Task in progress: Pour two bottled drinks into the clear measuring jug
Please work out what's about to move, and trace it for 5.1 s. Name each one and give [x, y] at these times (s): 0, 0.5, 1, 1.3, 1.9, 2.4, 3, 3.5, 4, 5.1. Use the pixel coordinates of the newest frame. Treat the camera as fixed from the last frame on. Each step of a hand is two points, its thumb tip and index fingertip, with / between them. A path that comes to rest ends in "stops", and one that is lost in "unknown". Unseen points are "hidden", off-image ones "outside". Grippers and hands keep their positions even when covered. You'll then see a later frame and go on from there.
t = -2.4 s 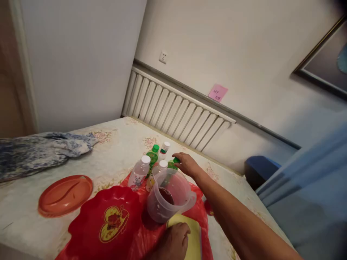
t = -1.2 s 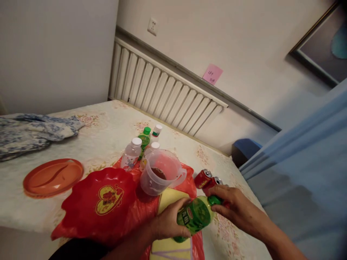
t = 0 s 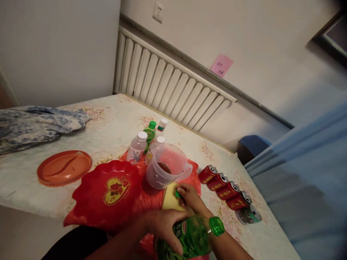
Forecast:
green tea bottle: [189, 238] [187, 240] [183, 237] [181, 235] [177, 222] [173, 202] [172, 201] [173, 202] stops
clear measuring jug: [168, 167] [168, 167] [165, 168] [164, 168] [198, 178] [238, 190] [240, 208] [236, 205] [235, 203] [235, 201]
left hand: outside/[196, 232] outside/[193, 232] outside/[190, 231] outside/[188, 232] [171, 245]/[185, 213] [171, 215]/[180, 190] stops
right hand: [177, 189]/[177, 192] [184, 183]/[183, 183] [187, 167]/[185, 176] [186, 165]/[190, 175] unknown

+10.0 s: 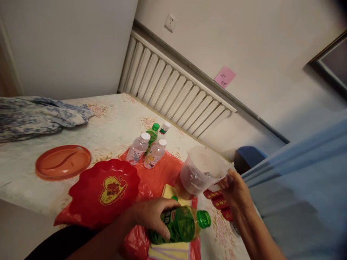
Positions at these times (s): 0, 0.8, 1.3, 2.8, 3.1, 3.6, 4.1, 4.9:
green tea bottle: [178, 225] [180, 236] [180, 232] [185, 232] [185, 228] stops
green bottle cap: [175, 199] [175, 199] [175, 199] [187, 202] [217, 205] [220, 210] [216, 211] [214, 212]
clear measuring jug: [202, 172] [167, 175] stops
left hand: [168, 246]/[184, 214] outside/[184, 226] [172, 255]/[186, 223] [177, 252]/[192, 221] [177, 244]/[188, 219] [177, 242]/[191, 215] [177, 242]/[190, 216] [178, 241]/[190, 219]
right hand: [228, 168]/[231, 182] [190, 171]/[191, 183] [203, 185]/[197, 182] [188, 205]/[189, 200] [215, 210]/[212, 200] [217, 217]/[215, 208] [218, 219]/[210, 209] [221, 225]/[210, 196]

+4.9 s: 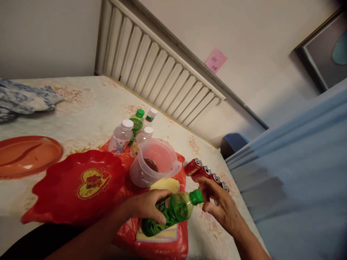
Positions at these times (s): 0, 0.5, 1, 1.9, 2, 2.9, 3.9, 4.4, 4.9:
green tea bottle: [170, 212] [175, 206] [208, 191] [203, 179] [203, 179] [202, 178] [198, 174] stops
green bottle cap: [198, 196] [198, 194] [232, 183] [218, 172] [218, 172] [217, 172] [212, 166] stops
left hand: [163, 226]/[176, 204] [166, 227]/[177, 198] [170, 207]/[174, 190] [172, 209]/[175, 196] [172, 209]/[175, 196] [170, 214]/[176, 198] stops
right hand: [204, 208]/[195, 182] [176, 217]/[180, 199] [210, 193]/[213, 186] [206, 184]/[208, 175] unknown

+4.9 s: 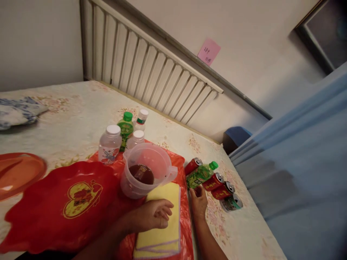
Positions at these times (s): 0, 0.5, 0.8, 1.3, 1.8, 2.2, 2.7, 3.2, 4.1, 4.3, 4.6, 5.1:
clear bottle with lemon label: [134, 142] [134, 142] [134, 142] [134, 142] [132, 147] [168, 142] [195, 181] [176, 210] [172, 231] [171, 232] stops
white bottle cap: [138, 134] [138, 134] [138, 134] [138, 134] [143, 134] [181, 132] [214, 171] [194, 194] [166, 204] [160, 206] stops
left hand: [167, 227]/[173, 208] [165, 232]/[172, 211] [165, 231]/[172, 211] [166, 231]/[173, 212] [165, 232]/[172, 213] [166, 232]/[173, 211] [168, 227]/[171, 189] [170, 236]/[177, 198] outside/[174, 221] outside/[172, 222] outside/[171, 225] unknown
right hand: [192, 188]/[195, 186] [195, 190]/[196, 188] [185, 153]/[187, 150] [134, 143]/[135, 129] [141, 141]/[140, 137] [178, 137]/[177, 134] [209, 174]/[205, 169] [189, 200]/[188, 198] unknown

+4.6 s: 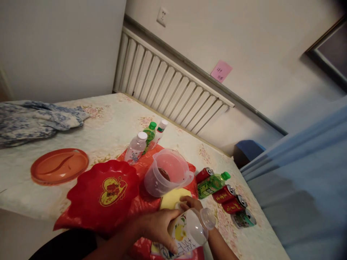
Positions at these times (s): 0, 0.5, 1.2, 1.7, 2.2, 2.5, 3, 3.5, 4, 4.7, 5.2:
clear measuring jug: [168, 173] [168, 173] [166, 171] [183, 163] [223, 172] [242, 202] [242, 224] [238, 217] stops
clear bottle with lemon label: [188, 232] [187, 232] [187, 233] [186, 230] [181, 218] [179, 211] stops
right hand: [180, 204]/[181, 203] [187, 181]/[183, 176] [188, 172]/[186, 178] [208, 165]/[207, 174] [256, 170]/[256, 182] [280, 190]/[284, 208] [275, 208]/[282, 223] [266, 201]/[273, 216] [265, 201]/[276, 216] stops

